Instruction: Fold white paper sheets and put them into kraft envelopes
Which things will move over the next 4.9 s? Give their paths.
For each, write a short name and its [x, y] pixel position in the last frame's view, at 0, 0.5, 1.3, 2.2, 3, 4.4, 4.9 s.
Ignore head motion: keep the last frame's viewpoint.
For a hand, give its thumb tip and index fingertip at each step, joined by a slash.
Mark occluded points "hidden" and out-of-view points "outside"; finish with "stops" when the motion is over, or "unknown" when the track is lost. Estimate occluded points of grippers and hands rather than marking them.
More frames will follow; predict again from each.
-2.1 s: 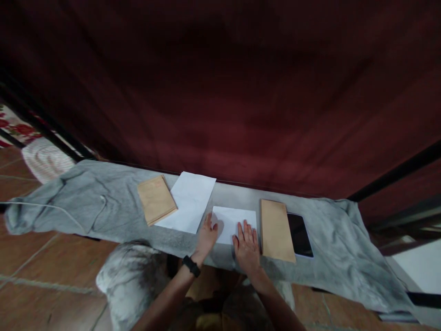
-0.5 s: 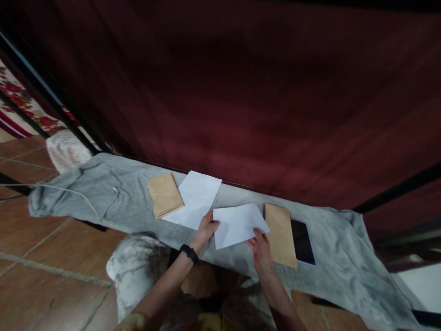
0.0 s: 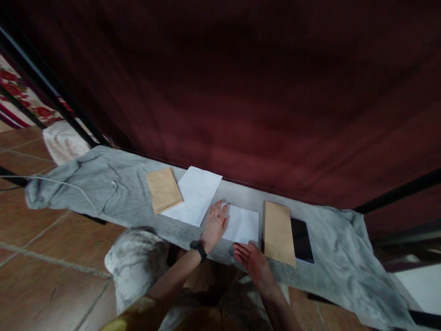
left hand: [226, 219]/[229, 207] [234, 235]/[235, 221] [234, 238]/[238, 224] [238, 218]/[240, 207] [227, 224]/[228, 210] [220, 219]/[219, 217] [236, 220]/[238, 214]
right hand: [251, 243]/[241, 248] [237, 225]/[235, 217] [238, 234]/[236, 220] [234, 240]/[233, 227] [236, 228]/[243, 215] [227, 243]/[231, 228] [246, 238]/[239, 238]

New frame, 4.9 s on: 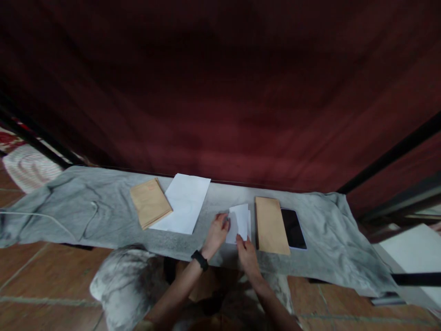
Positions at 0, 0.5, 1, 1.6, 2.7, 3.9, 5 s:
folded white paper sheet: [238, 223] [239, 231] [225, 227] stops
left hand: [227, 221]/[229, 214] [232, 218]/[235, 214] [208, 226]/[208, 229] [219, 231]/[219, 221] [225, 239]/[229, 223] [228, 235]/[228, 221] [227, 244]/[231, 227]
right hand: [239, 237]/[233, 238] [242, 239]/[238, 250] [241, 229]/[241, 224] [229, 241]/[229, 227] [225, 236]/[228, 221] [232, 239]/[240, 224] [222, 243]/[227, 226]

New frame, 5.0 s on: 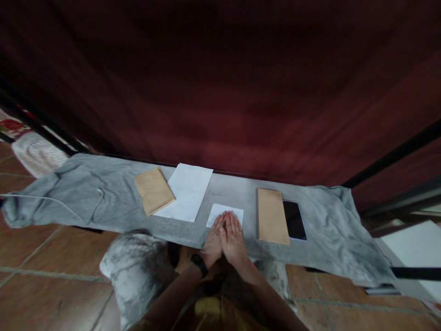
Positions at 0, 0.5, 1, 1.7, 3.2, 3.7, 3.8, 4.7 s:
left hand: [228, 232]/[232, 216] [221, 230]/[224, 214] [217, 226]/[214, 211] [222, 218]/[221, 205] [228, 227]/[229, 215] [223, 221]/[225, 208] [223, 220]/[224, 207] [219, 222]/[215, 208]
right hand: [223, 231]/[228, 216] [226, 235]/[233, 219] [233, 236]/[240, 220] [229, 222]/[234, 209] [238, 231]/[230, 224] [224, 221]/[229, 208] [226, 221]/[231, 208] [234, 224]/[242, 211]

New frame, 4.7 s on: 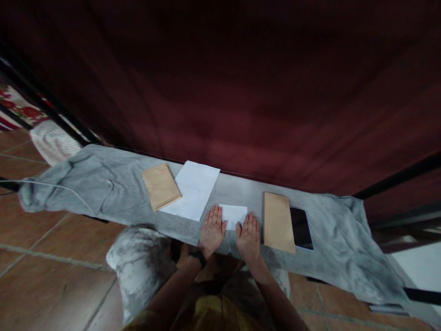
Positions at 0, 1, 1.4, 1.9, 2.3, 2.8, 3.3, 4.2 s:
left hand: [224, 223]/[220, 208] [235, 222]/[231, 209] [239, 224]/[236, 210] [229, 223]/[225, 208] [227, 223]/[226, 209] [223, 223]/[218, 209] [221, 224]/[216, 208] [237, 226]/[238, 213]
right hand: [238, 226]/[248, 214] [238, 232]/[241, 217] [239, 233]/[240, 217] [237, 227]/[243, 214] [230, 221]/[234, 209] [238, 221]/[244, 209] [243, 212]/[240, 207] [244, 225]/[238, 215]

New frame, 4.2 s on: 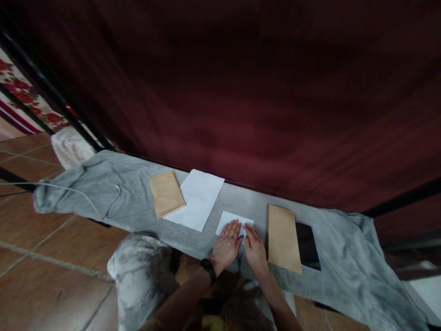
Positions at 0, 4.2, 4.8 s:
kraft envelope: hidden [220, 249] [207, 252]
left hand: [241, 240]/[242, 225] [220, 260]/[234, 237] [202, 263]/[215, 235]

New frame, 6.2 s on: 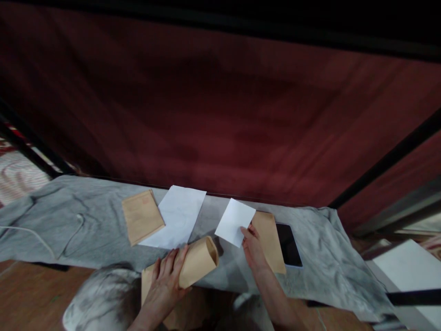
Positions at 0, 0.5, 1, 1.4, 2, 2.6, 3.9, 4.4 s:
folded white paper sheet: [235, 222] [228, 236] [227, 236] [233, 227] [230, 248] [230, 253] hidden hidden
kraft envelope: [181, 269] [175, 271] [177, 266] [179, 265] [182, 267] [198, 260] [217, 234] [219, 235]
left hand: [180, 281]/[185, 248] [176, 282]/[183, 247] [180, 282]/[184, 245] [182, 281]/[182, 245] [187, 283]/[186, 245] [200, 276]/[201, 242] [215, 254]/[216, 253] [224, 253]/[221, 251]
right hand: [242, 229]/[242, 227] [234, 252]/[232, 252] [235, 235]/[239, 226] [245, 229]/[244, 227] [244, 243]/[245, 249] [231, 248]/[226, 250] [235, 248]/[233, 244] [234, 252]/[233, 248]

